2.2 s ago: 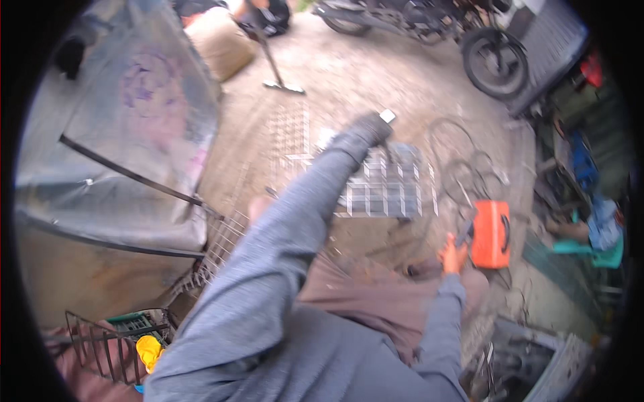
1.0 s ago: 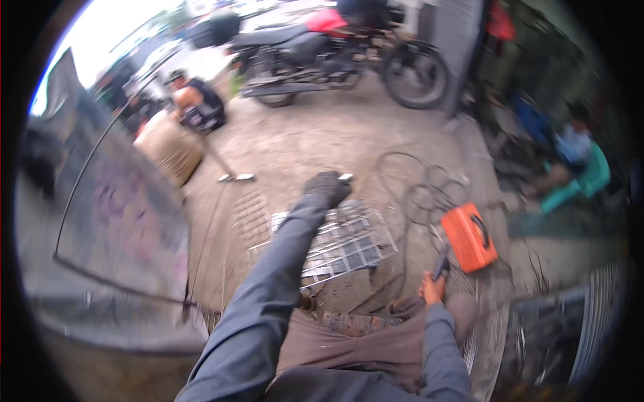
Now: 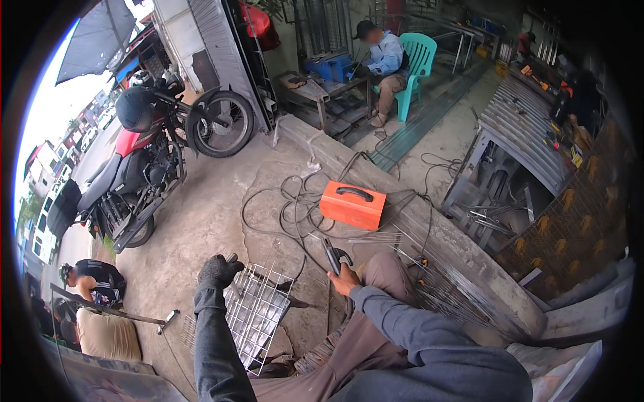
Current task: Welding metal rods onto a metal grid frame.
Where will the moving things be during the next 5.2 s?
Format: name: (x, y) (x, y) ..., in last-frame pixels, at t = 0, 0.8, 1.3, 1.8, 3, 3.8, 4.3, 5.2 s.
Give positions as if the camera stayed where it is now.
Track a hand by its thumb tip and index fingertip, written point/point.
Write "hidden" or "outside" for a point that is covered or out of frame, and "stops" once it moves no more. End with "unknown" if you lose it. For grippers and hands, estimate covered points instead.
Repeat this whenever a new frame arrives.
T-shaped metal hammer: (234, 281) (222, 290) (217, 297) (219, 295) (223, 293) (223, 288) (220, 305) (209, 309)
left hand: (242, 266)/(223, 267) (209, 264)/(207, 284) (204, 278)/(202, 291) (208, 274)/(206, 289) (218, 270)/(212, 274) (220, 273)/(210, 272) (217, 299)/(212, 296) (202, 299)/(197, 305)

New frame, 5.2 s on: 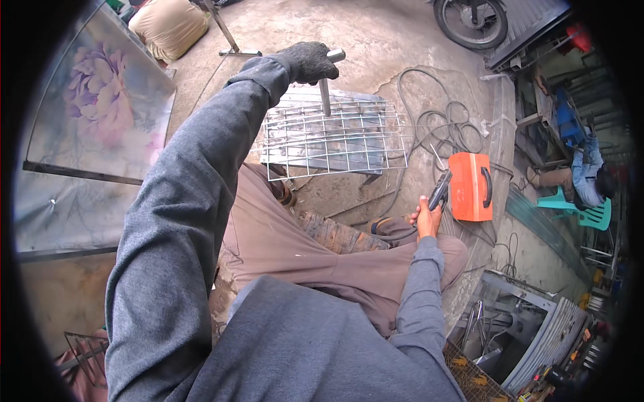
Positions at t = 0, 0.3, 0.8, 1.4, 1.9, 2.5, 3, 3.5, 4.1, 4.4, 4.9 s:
black electrode holder with welding rod: (439, 191) (440, 192) (440, 195) (454, 208) (388, 189) (382, 195) (379, 195) stops
left hand: (334, 74)/(319, 72) (338, 76)/(323, 73) (341, 72)/(327, 70) (346, 71)/(333, 63) (342, 64)/(331, 62) (335, 63)/(323, 58) (335, 62)/(323, 57) (341, 62)/(333, 59) stops
right hand: (423, 196)/(423, 200) (424, 198)/(424, 201) (423, 201)/(425, 204) (431, 218)/(435, 215) (381, 206)/(393, 199) (378, 211)/(388, 204) stops

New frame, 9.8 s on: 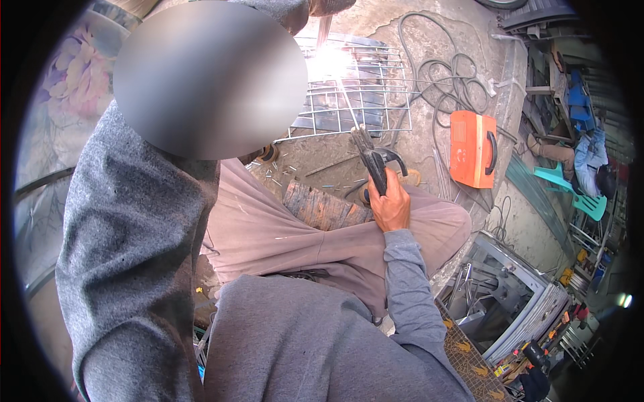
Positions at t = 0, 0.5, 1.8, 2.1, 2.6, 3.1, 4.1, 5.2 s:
T-shaped metal hammer: (324, 29) (324, 31) (324, 31) (324, 31) (325, 31) (326, 32) (293, 29) (285, 28)
black electrode holder with welding rod: (372, 161) (375, 160) (376, 160) (377, 159) (379, 159) (396, 157) stops
left hand: outside outside outside outside outside outside (304, 0)/outside (290, 5)/(275, 6)
right hand: (372, 180)/(383, 169) (373, 181)/(384, 168) (373, 182)/(386, 168) (373, 181)/(386, 167) (375, 180)/(386, 168) (384, 175)/(396, 169) stops

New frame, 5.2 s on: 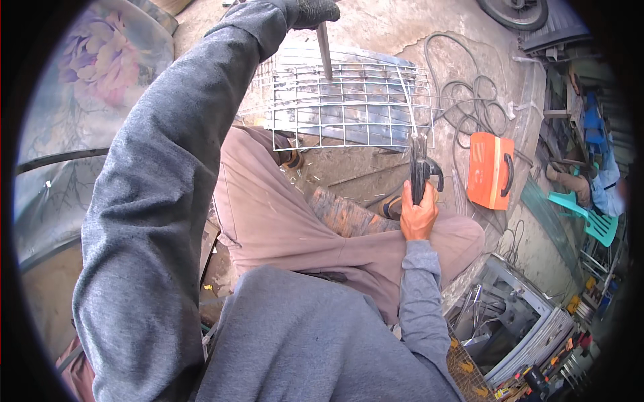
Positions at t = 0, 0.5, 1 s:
black electrode holder with welding rod: (419, 169) (402, 173) (385, 168)
left hand: (329, 20)/(315, 20) (336, 17)/(324, 14) (341, 15)/(329, 11)
right hand: (407, 185)/(419, 180) (394, 190)/(407, 183) (385, 189)/(397, 173)

